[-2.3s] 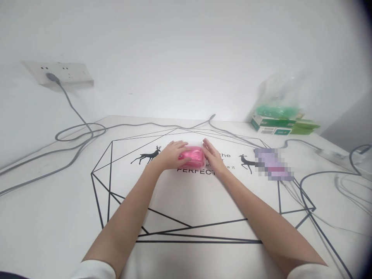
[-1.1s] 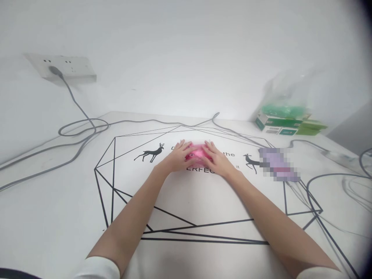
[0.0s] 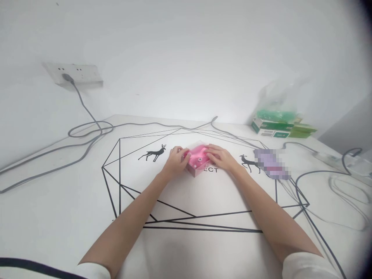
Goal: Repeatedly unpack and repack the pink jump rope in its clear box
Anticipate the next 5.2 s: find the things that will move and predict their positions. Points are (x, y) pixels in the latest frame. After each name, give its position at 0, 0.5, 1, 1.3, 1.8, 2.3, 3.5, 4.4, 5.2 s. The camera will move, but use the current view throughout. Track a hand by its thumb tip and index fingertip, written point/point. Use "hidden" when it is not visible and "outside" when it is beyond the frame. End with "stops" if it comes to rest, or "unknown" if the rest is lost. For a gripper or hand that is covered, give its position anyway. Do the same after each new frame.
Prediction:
left hand: (189, 155)/(190, 152) (196, 166)/(194, 159) (198, 170)/(196, 160) (197, 168)/(197, 159) (193, 164)/(194, 156) (183, 164)/(184, 159) (184, 162)/(184, 157) (193, 168)/(195, 160) (205, 172)/(200, 161)
right hand: (208, 154)/(203, 153) (203, 172)/(201, 162) (211, 169)/(206, 161) (211, 169)/(208, 159) (212, 166)/(208, 156) (220, 165)/(218, 158) (222, 163)/(219, 156) (213, 164)/(208, 159) (212, 163)/(208, 156)

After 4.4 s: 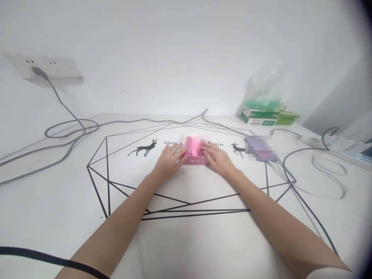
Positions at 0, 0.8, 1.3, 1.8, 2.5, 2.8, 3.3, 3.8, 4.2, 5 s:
left hand: (185, 158)/(187, 150) (198, 161)/(192, 151) (181, 158)/(186, 151) (180, 157)/(180, 148) (177, 156)/(179, 151) (179, 156)/(180, 148) (179, 157)/(179, 146) (178, 157)/(180, 147) (183, 153)/(183, 142) (197, 152)/(200, 141)
right hand: (205, 153)/(200, 148) (203, 151)/(199, 146) (206, 149)/(202, 147) (203, 153)/(199, 147) (204, 154)/(201, 148) (205, 152)/(202, 145) (204, 155)/(200, 145) (204, 154)/(200, 148) (203, 154)/(195, 149) (213, 147)/(203, 145)

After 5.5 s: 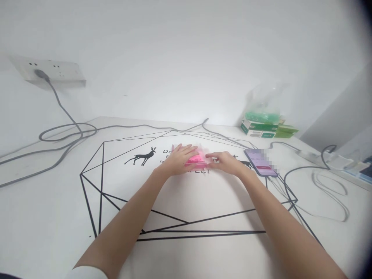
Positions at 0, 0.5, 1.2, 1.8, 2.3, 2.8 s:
left hand: (199, 165)/(199, 156) (216, 167)/(205, 151) (211, 168)/(206, 151) (206, 169)/(204, 156) (209, 171)/(205, 156) unknown
right hand: (209, 165)/(205, 157) (207, 159)/(203, 151) (207, 157)/(202, 151) (204, 149)/(196, 141) (205, 151)/(198, 139) (207, 162)/(202, 158)

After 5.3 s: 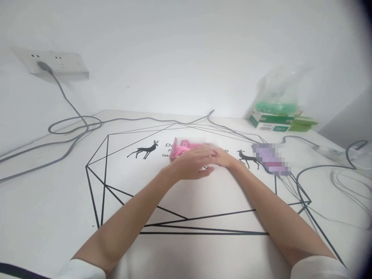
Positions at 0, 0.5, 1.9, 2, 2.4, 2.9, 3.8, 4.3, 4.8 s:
pink jump rope: (188, 149) (192, 152) (192, 152) (192, 152) (193, 152) (192, 152) (195, 151) (198, 151) (200, 151)
left hand: (212, 168)/(216, 163) (221, 182)/(216, 173) (226, 184)/(221, 171) stops

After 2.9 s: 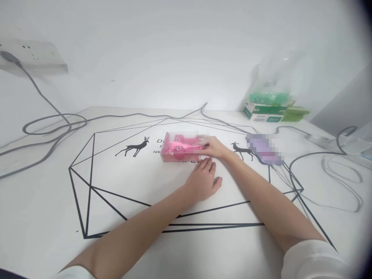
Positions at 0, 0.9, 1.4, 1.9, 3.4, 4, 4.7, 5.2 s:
pink jump rope: (184, 146) (187, 146) (190, 146) (192, 145) (197, 147) (200, 146) (207, 143) (222, 130)
right hand: (194, 152)/(193, 149) (195, 154)/(189, 144) (198, 153)/(194, 146) (199, 153)/(193, 144) (201, 156)/(197, 148) (204, 156)/(202, 149) (213, 152)/(220, 145) (226, 141)/(233, 134)

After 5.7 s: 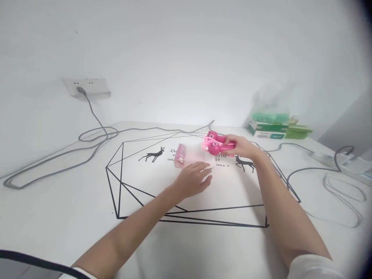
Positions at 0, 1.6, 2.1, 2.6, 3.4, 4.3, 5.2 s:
pink jump rope: (218, 143) (200, 145) (201, 147) (201, 146) (196, 147) (192, 150) (194, 154)
left hand: (210, 178)/(212, 175) (193, 144)/(185, 139) (198, 147)/(189, 140) (181, 141)/(189, 136) unknown
right hand: (221, 154)/(227, 148) (213, 134)/(209, 136) (213, 137)/(215, 139) (217, 138)/(219, 137) (208, 143)/(212, 146) (194, 158)/(195, 158) (193, 162)/(190, 158)

